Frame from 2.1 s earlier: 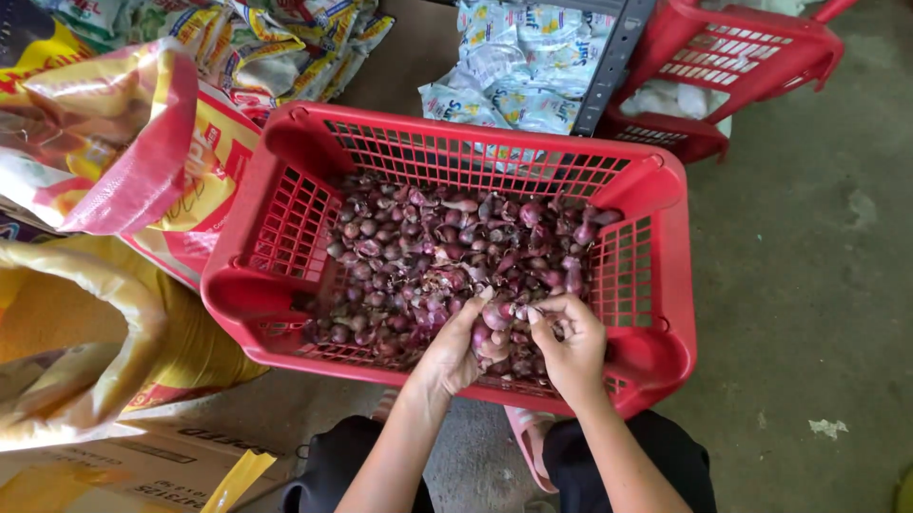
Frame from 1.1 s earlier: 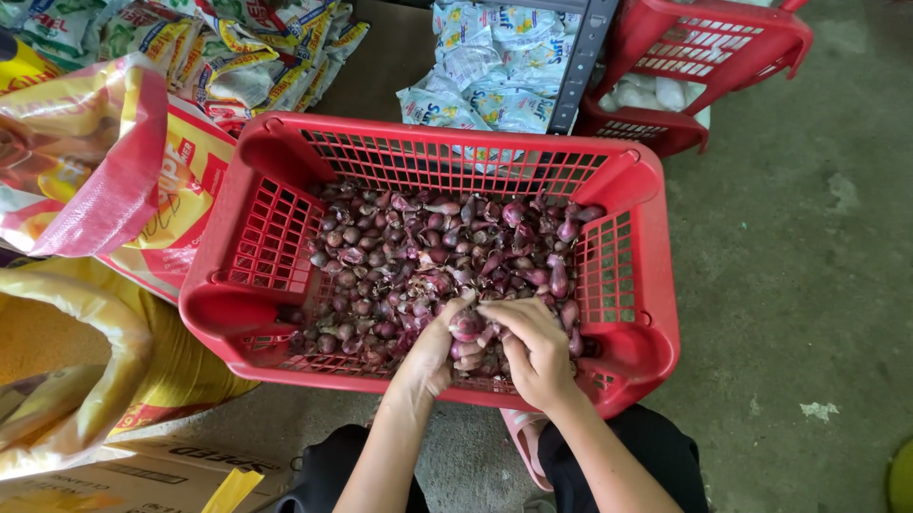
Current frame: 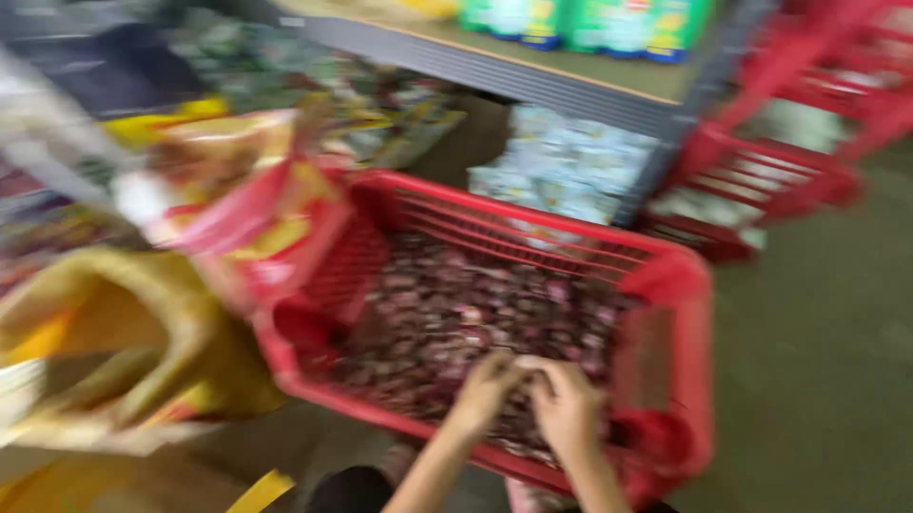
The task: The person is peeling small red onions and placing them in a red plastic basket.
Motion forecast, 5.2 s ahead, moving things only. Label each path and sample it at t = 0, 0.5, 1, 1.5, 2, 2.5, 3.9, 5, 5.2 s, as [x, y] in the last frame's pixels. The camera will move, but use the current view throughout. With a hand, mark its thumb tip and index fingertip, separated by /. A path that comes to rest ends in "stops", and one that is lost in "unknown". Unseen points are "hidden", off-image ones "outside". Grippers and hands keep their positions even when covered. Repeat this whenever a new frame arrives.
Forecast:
handful of small red onions: [522, 370] [505, 369] [500, 369] [495, 388] [530, 384] [534, 386] [525, 394] [527, 386] [525, 398]
left hand: [521, 370]/[524, 373] [482, 361]/[485, 363] [471, 367]/[477, 365] [474, 370]/[490, 359] [525, 352]/[539, 373] [533, 358]/[532, 374] [527, 365]/[533, 383] [534, 386]/[549, 371] [530, 375]/[535, 372]
right hand: [538, 383]/[527, 362] [552, 377]/[562, 364] [558, 368]/[555, 355] [539, 382]/[537, 359] [556, 379]/[551, 359] [549, 377]/[541, 362] [537, 386]/[533, 362] [568, 366]/[553, 340] [532, 397]/[524, 362]

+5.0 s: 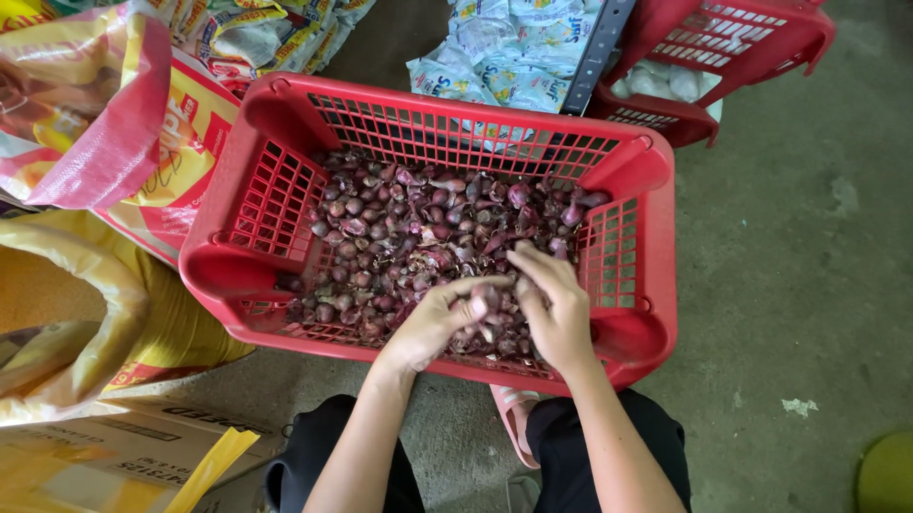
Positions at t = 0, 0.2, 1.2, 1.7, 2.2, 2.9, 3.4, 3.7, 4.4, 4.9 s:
handful of small red onions: [482, 302] [482, 314] [479, 296] [489, 293] [483, 282] [481, 298] [499, 300] [500, 309] [103, 394] outside
left hand: [489, 302]/[506, 283] [486, 289]/[491, 284] [486, 322]/[486, 280] [481, 304]/[489, 276] [478, 286]/[483, 270] [480, 284]/[491, 287] [493, 296]/[500, 303] [500, 303]/[505, 320] [100, 423]/[115, 441] outside
right hand: [525, 276]/[508, 250] [488, 314]/[476, 279] [497, 302]/[480, 272] [518, 297]/[497, 266] [503, 284]/[501, 260] [522, 269]/[528, 238] [511, 281]/[505, 275] [511, 267]/[512, 261] [536, 257]/[527, 252] [529, 272]/[522, 260]

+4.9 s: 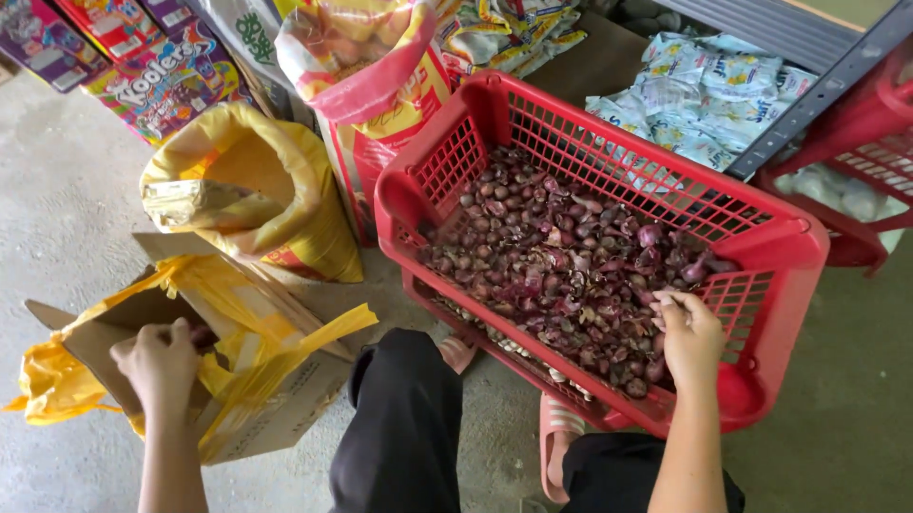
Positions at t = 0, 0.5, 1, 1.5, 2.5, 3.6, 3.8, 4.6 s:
left hand: [180, 323]/[173, 336] [453, 231]/[456, 223] [482, 236]/[469, 197] [480, 236]/[467, 203] [628, 275]/[640, 281] [647, 322]/[635, 295] [647, 317]/[633, 282] [636, 311]/[642, 290]
right hand: [665, 305]/[660, 293] [633, 325]/[633, 309] [635, 332]/[636, 315] [631, 332]/[634, 313] [627, 299]/[639, 275] [730, 291]/[713, 298] [649, 299]/[651, 286] [649, 307]/[649, 297]

